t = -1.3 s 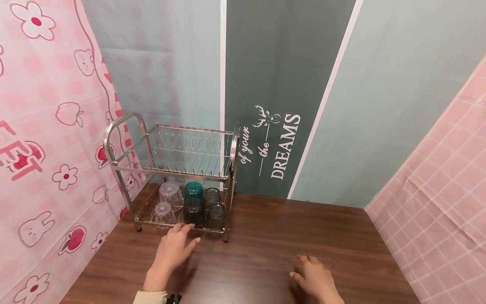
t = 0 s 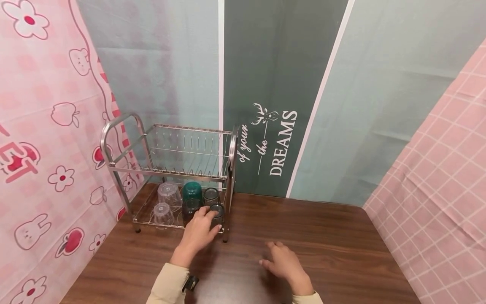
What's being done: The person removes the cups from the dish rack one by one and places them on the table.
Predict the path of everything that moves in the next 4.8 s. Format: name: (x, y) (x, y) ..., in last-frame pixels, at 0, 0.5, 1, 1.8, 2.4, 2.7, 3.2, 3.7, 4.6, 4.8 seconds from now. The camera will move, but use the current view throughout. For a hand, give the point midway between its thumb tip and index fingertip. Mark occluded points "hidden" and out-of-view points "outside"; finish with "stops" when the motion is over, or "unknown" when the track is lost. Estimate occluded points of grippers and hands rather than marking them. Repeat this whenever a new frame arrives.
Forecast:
small smoky gray glass: (217, 214) (218, 214) (219, 215) (216, 209) (214, 219) (213, 226) (213, 235) (226, 242) (232, 244) (235, 243)
left hand: (222, 221) (225, 216) (226, 214) (222, 208) (219, 218) (218, 225) (216, 230) (221, 239) (227, 243) (224, 242)
right hand: (268, 256) (257, 250) (248, 248) (248, 241) (247, 247) (248, 247) (249, 244) (247, 242) (249, 241) (251, 240)

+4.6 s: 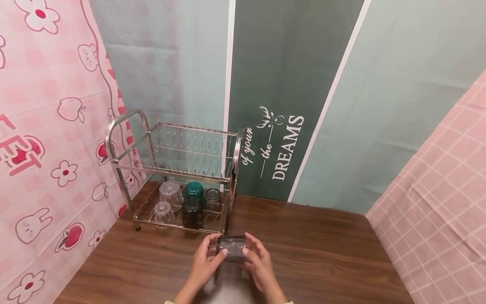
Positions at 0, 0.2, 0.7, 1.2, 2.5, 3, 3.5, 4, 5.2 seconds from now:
small smoky gray glass: (232, 248) (235, 247) (242, 246) (249, 238) (256, 226) (257, 222) (258, 219) (258, 218) (261, 221)
large dark tumbler: (193, 212) (193, 212) (193, 212) (193, 212) (193, 212) (193, 212) (194, 211) (196, 206) (202, 214)
left hand: (227, 246) (224, 246) (214, 247) (209, 241) (198, 211) (202, 210) (204, 208) (205, 203) (211, 211)
right hand: (249, 246) (251, 245) (252, 244) (253, 237) (258, 222) (260, 219) (260, 217) (261, 215) (267, 230)

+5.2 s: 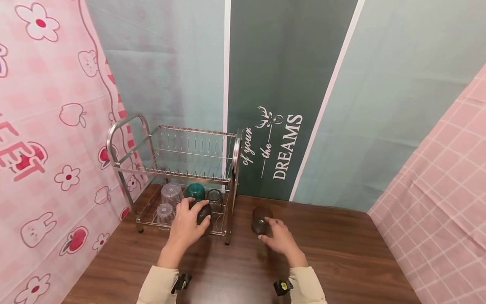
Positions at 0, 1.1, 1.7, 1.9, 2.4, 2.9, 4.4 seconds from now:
large dark tumbler: (202, 215) (213, 237) (218, 244) (221, 245) (227, 246) (228, 247) (255, 238)
left hand: (211, 211) (216, 230) (215, 237) (215, 238) (217, 240) (218, 242) (206, 239)
right hand: (268, 230) (258, 251) (248, 253) (249, 251) (250, 247) (248, 247) (267, 236)

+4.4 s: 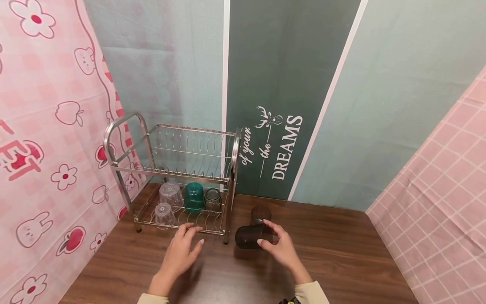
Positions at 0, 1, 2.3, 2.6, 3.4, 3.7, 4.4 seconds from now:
large dark tumbler: (254, 236) (273, 235) (277, 225) (278, 224) stops
left hand: (205, 238) (183, 226) (169, 212) (168, 211) (169, 210) (168, 210) (165, 203)
right hand: (266, 234) (279, 228) (281, 218) (280, 216) (280, 214) stops

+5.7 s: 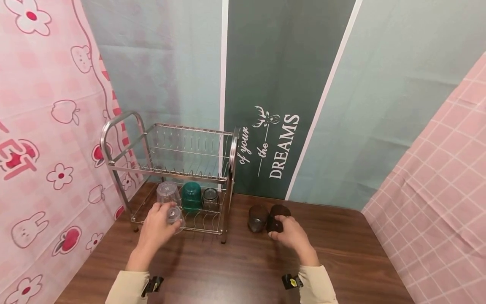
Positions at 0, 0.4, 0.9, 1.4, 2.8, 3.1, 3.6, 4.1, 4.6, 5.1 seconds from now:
small clear glass: (175, 216) (180, 223) (189, 232) (197, 237) (220, 249) (223, 250) (225, 249) (233, 245) (251, 240) (262, 236)
left hand: (180, 216) (186, 221) (194, 230) (201, 233) (215, 244) (217, 246) (214, 242) (212, 237) (210, 231) (211, 224)
right hand: (278, 228) (274, 234) (265, 241) (254, 247) (238, 249) (237, 250) (240, 250) (247, 246) (264, 241) (275, 236)

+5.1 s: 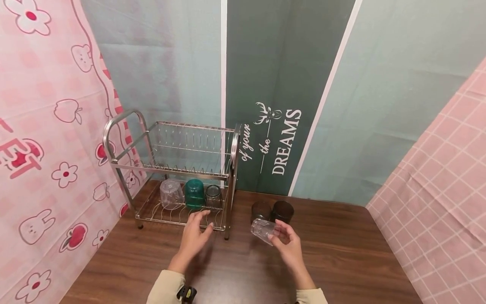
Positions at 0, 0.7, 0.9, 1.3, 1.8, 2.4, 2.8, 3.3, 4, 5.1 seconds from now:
small clear glass: (265, 231) (279, 231) (283, 231) (288, 232) (294, 231) (295, 224) (295, 224) (295, 224) (297, 223) (297, 221)
left hand: (214, 220) (216, 208) (217, 206) (218, 202) (222, 198) (223, 194) (224, 193) (224, 195) (223, 191) (218, 199)
right hand: (278, 232) (290, 231) (293, 230) (296, 229) (300, 228) (301, 222) (301, 221) (300, 221) (303, 216) (299, 226)

